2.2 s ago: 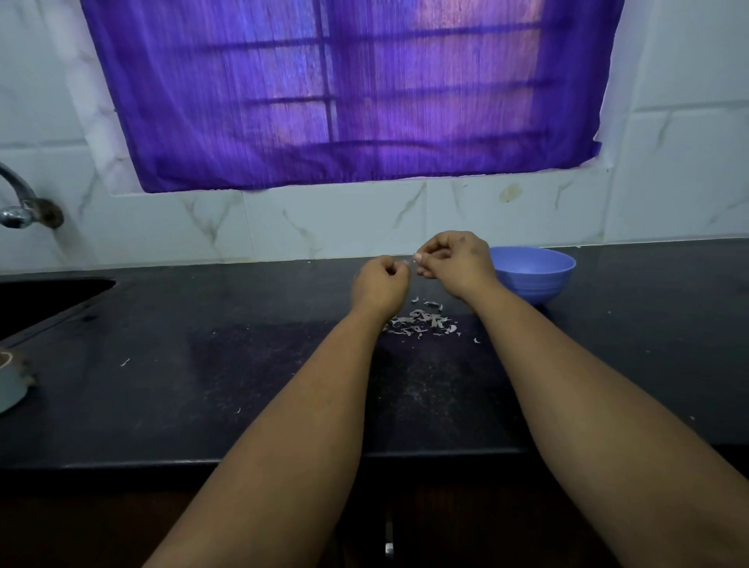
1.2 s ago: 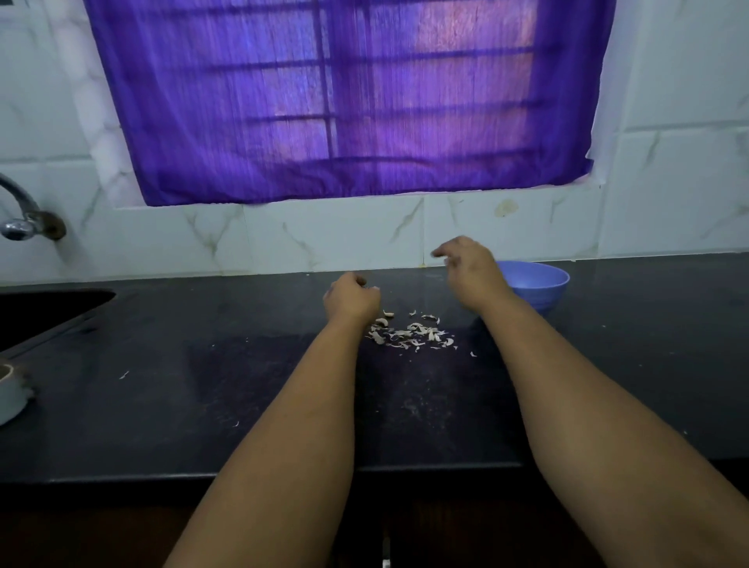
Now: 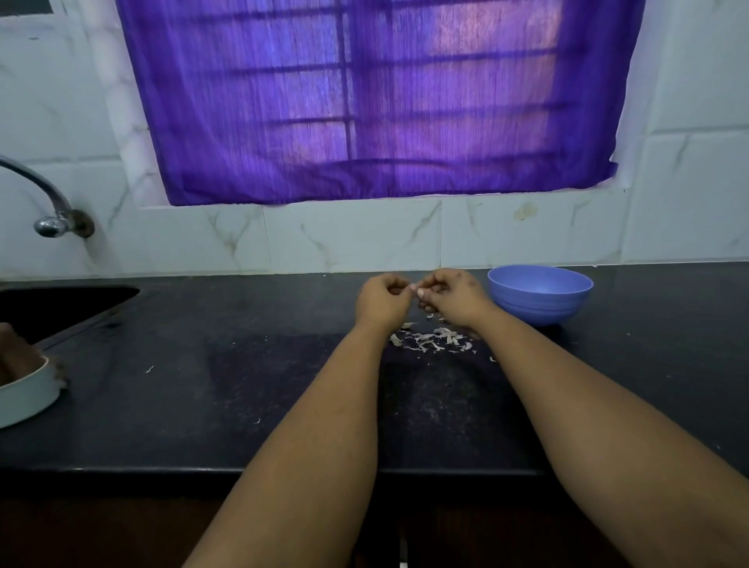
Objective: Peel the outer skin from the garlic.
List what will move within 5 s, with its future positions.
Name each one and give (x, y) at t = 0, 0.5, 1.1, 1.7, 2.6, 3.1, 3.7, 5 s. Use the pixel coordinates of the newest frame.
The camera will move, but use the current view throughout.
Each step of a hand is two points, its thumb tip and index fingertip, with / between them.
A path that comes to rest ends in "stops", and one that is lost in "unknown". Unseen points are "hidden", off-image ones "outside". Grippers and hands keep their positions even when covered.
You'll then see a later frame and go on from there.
small garlic clove: (414, 288) (417, 288) (412, 280) (412, 276) hidden hidden (411, 289) (420, 267)
left hand: (413, 285)/(413, 288) (417, 287)/(419, 285) (409, 279)/(408, 281) (409, 277)/(411, 278) (379, 274)/(393, 288) (388, 275)/(384, 296) (408, 282)/(401, 289) (415, 269)/(417, 263)
right hand: (419, 292)/(419, 291) (421, 287)/(420, 281) (412, 282)/(415, 282) (412, 279)/(414, 278) (430, 301)/(430, 299) (426, 293)/(419, 296) (422, 288)/(421, 283) (421, 268)/(425, 262)

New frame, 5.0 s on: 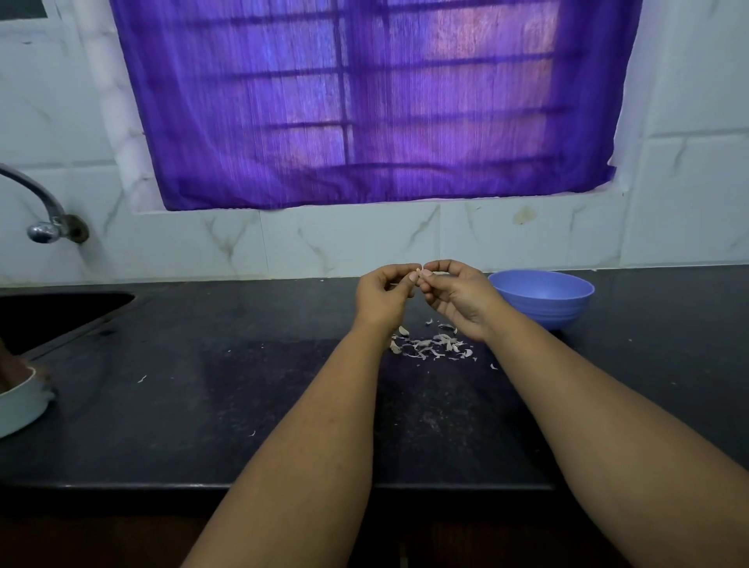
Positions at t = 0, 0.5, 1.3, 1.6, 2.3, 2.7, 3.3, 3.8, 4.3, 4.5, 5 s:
left hand: (414, 274)/(416, 269) (410, 271)/(410, 273) (416, 278)/(416, 274) (417, 281)/(418, 277) (423, 282)/(425, 276) (420, 277)/(419, 272) (423, 278)/(424, 273) (416, 276)/(420, 275) (396, 280)/(396, 282) (397, 284)/(392, 286) (397, 285)/(391, 286)
right hand: (420, 274)/(424, 268) (424, 269)/(422, 264) (418, 277)/(423, 273) (419, 279)/(423, 276) (423, 281)/(426, 280) (422, 275)/(423, 277) (427, 275)/(426, 281) (430, 259)/(427, 265) (432, 279)/(432, 282) (425, 313)/(422, 314) (418, 299)/(422, 300)

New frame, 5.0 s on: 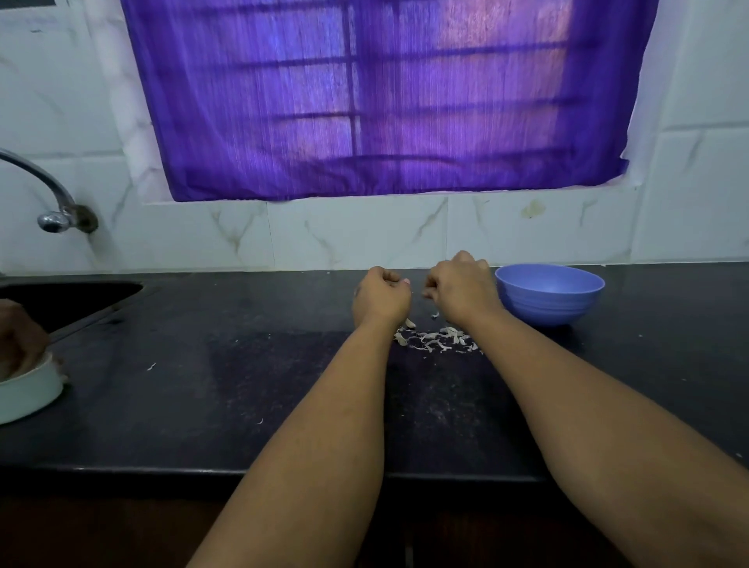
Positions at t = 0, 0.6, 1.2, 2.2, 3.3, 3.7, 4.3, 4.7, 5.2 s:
left hand: (404, 278)/(398, 279) (403, 281)/(398, 282) (421, 280)/(415, 283) (423, 273)/(422, 277) (426, 272)/(429, 266) (427, 275)/(430, 269) (427, 275)/(429, 271) (427, 270)/(427, 267) (428, 276)/(432, 273)
right hand: (425, 292)/(429, 293) (423, 313)/(426, 317) (422, 283)/(419, 280) (425, 274)/(422, 286) (424, 267)/(431, 263) (427, 268)/(432, 265) (428, 267)/(429, 270) (429, 263)/(430, 267) (437, 269)/(435, 276)

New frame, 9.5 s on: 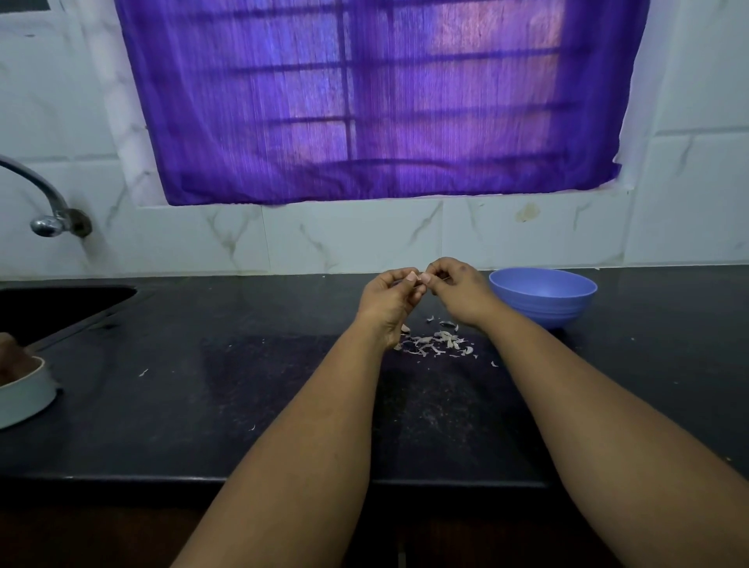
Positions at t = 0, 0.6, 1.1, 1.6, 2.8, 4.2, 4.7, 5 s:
small garlic clove: (419, 278) (419, 277) (421, 274) (411, 273) (414, 286) (433, 288) (436, 291) (427, 288)
left hand: (417, 278)/(418, 274) (413, 274)/(416, 270) (423, 275)/(423, 270) (413, 274)/(413, 272) (418, 289)/(417, 285) (423, 306)/(415, 284) (404, 311)/(418, 299) (422, 288)/(426, 296)
right hand: (422, 273)/(425, 279) (427, 273)/(431, 267) (424, 271)/(426, 269) (439, 268)/(436, 263) (414, 288)/(412, 279) (433, 275)/(425, 288) (440, 282)/(435, 287) (429, 281)/(428, 286)

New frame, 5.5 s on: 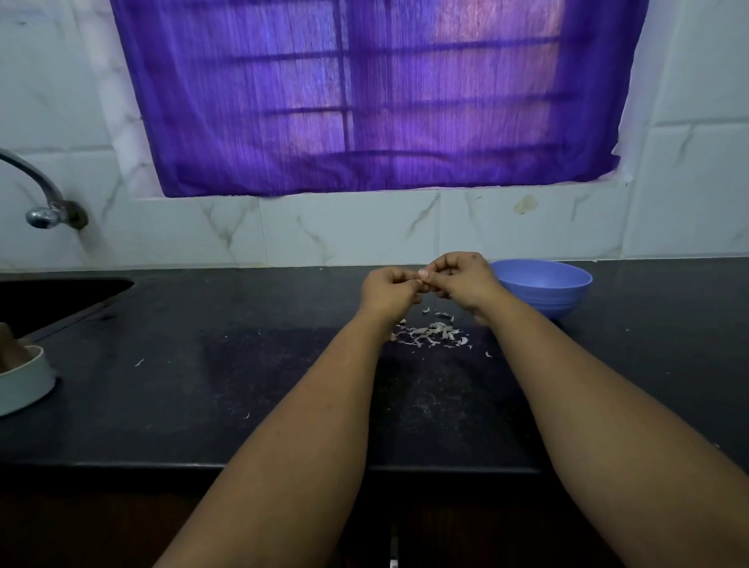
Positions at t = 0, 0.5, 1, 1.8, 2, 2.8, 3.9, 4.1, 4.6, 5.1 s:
left hand: (419, 282)/(424, 285) (414, 275)/(414, 283) (414, 274)/(414, 280) (411, 273)/(409, 283) (409, 268)/(408, 277) (404, 268)/(411, 282) (419, 271)/(414, 274) (412, 265)/(412, 272) (411, 268)/(414, 274) (414, 274)/(417, 280)
right hand: (419, 275)/(425, 276) (417, 276)/(418, 276) (416, 277)/(417, 273) (418, 276)/(414, 272) (417, 273)/(413, 270) (414, 273)/(416, 267) (418, 284)/(415, 267) (412, 280)/(419, 262) (416, 277)/(417, 261) (429, 269)/(428, 256)

